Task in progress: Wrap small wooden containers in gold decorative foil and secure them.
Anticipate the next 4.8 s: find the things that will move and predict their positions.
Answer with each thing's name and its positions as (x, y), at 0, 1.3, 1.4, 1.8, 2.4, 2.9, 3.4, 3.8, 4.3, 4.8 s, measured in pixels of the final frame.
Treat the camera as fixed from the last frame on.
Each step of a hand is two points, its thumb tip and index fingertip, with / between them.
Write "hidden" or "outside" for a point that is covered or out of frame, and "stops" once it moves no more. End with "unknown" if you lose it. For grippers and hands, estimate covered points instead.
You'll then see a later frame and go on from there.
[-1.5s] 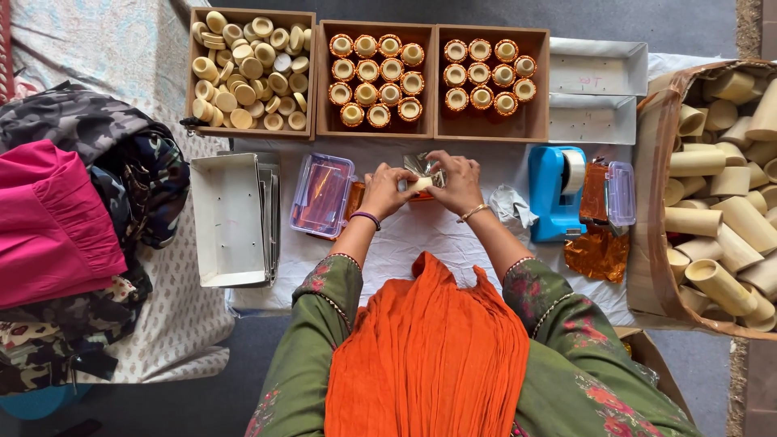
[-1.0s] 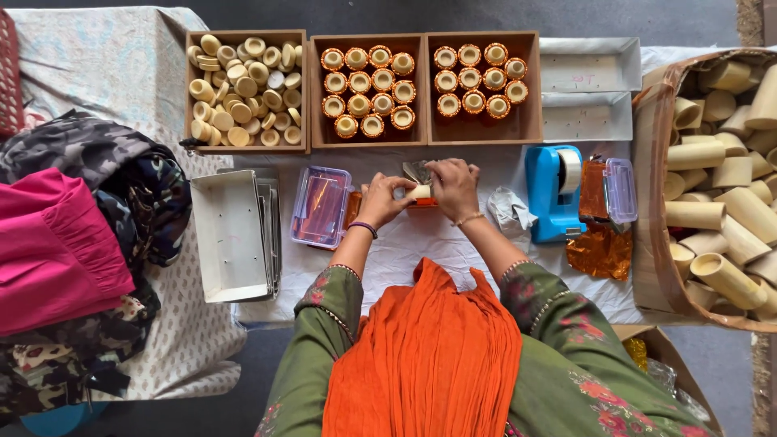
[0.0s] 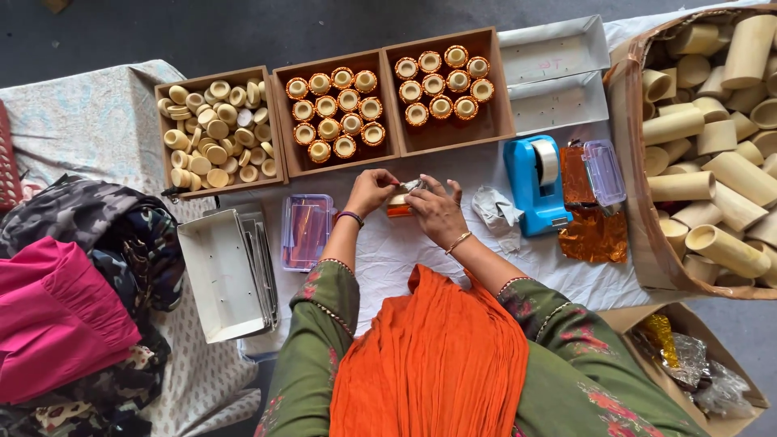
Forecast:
gold foil sheet: (404, 198) (393, 209) (394, 211) (395, 208) (403, 206) (406, 206) (397, 206) (405, 202) (407, 199) (399, 198)
left hand: (393, 185)/(393, 182) (391, 221)/(389, 199) (386, 218)/(377, 198) (378, 216)/(373, 200) (393, 215)/(393, 210) (395, 214)/(393, 208) stops
right hand: (411, 208)/(407, 200) (402, 222)/(396, 204) (406, 218)/(399, 209) (404, 216)/(399, 212) (420, 207)/(414, 193) (424, 207)/(420, 198) (405, 211)/(398, 204) (436, 189)/(429, 172) (433, 189)/(432, 187) (404, 208)/(398, 200)

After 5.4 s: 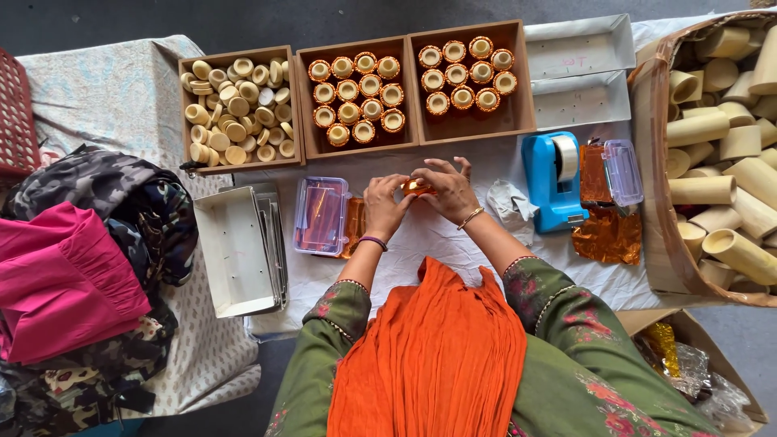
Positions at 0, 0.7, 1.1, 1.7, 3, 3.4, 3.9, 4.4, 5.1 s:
strip of clear tape: hidden hidden hidden hidden (574, 192) (574, 186) (570, 212) (569, 220) (569, 222)
left hand: (414, 195)/(406, 180) (414, 194)/(407, 184) (414, 194)/(408, 185) stops
right hand: (419, 197)/(414, 174) (433, 176)/(415, 162) (429, 180)/(420, 171) (421, 197)/(416, 191) (575, 198)/(581, 201) (587, 193)/(585, 201) (577, 210)/(579, 209) (579, 221)/(580, 220) (571, 223)/(576, 222)

